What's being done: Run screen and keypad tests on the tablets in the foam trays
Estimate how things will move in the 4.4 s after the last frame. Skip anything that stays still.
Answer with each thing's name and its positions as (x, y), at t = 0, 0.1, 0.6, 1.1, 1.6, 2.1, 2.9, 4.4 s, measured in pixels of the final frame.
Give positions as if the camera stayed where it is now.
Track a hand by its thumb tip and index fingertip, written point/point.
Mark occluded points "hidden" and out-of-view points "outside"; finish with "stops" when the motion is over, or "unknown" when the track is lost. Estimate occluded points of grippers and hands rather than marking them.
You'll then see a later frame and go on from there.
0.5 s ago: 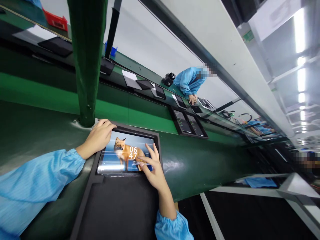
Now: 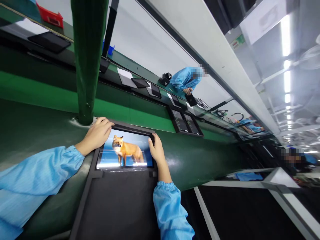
left hand: (111, 127)/(115, 125) (112, 128)/(115, 125) (108, 154)/(105, 134) (103, 141)/(101, 128) (103, 137)/(103, 125) (105, 139)/(108, 134) (112, 145)/(115, 141) (109, 145)/(107, 127)
right hand: (150, 138)/(151, 132) (150, 138)/(152, 132) (152, 137)/(153, 132) (149, 140)/(154, 133) (151, 155)/(156, 143) (148, 161)/(157, 148) (148, 162)/(156, 148) (153, 176)/(156, 166)

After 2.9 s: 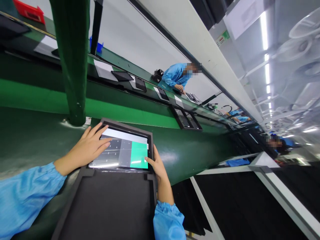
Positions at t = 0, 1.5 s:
left hand: (107, 144)/(111, 139) (104, 144)/(102, 126)
right hand: (145, 157)/(152, 143) (151, 170)/(153, 160)

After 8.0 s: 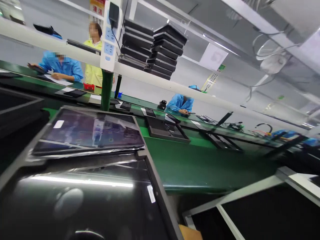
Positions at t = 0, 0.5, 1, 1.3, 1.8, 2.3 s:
black tablet with white sticker: hidden hidden (105, 206) (125, 192) stops

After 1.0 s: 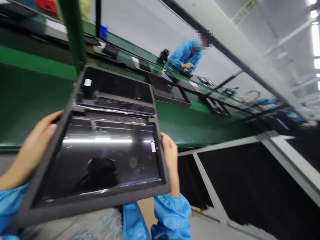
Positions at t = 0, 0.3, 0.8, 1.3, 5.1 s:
black tablet with white sticker: (118, 91) (119, 89) (119, 89) (116, 95) (111, 95)
black tablet with white sticker: (105, 159) (123, 148) (123, 148) (123, 148) (105, 143)
right hand: (164, 135)/(157, 133) (163, 119)/(160, 118) (130, 72)/(128, 70) (103, 74)/(103, 70) (159, 181)/(156, 168)

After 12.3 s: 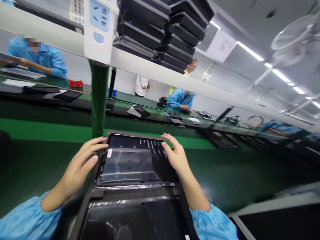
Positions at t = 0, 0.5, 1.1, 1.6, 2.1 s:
black tablet with white sticker: (138, 161) (133, 167) (132, 166) (132, 166) (138, 162)
black tablet with white sticker: (135, 221) (149, 213) (155, 213) (149, 212) (136, 208)
left hand: (96, 153)/(106, 146) (112, 135)/(115, 130) (113, 137)/(116, 133) (110, 143)/(113, 136) (110, 149)/(116, 139)
right hand: (163, 141)/(162, 136) (164, 156)/(168, 138) (166, 156)/(166, 140) (169, 152)/(168, 143) (171, 145)/(167, 143)

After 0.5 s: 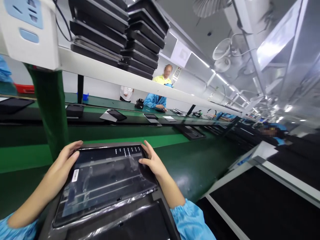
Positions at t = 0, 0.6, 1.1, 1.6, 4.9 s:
black foam tablet tray: (110, 213) (109, 213) (111, 210) (113, 209) (116, 207)
black tablet with white sticker: (107, 181) (106, 181) (106, 181) (112, 174) (112, 174)
black tablet with white sticker: (127, 229) (134, 226) (127, 228) (112, 229) (108, 225)
left hand: (77, 150)/(82, 143) (78, 152)/(84, 146) (73, 161)/(79, 151) (75, 168)/(83, 154) (74, 172)/(78, 160)
right hand: (140, 160)/(143, 140) (142, 159)/(141, 143) (145, 155)/(143, 145) (146, 147)/(143, 146) (147, 139)/(143, 140)

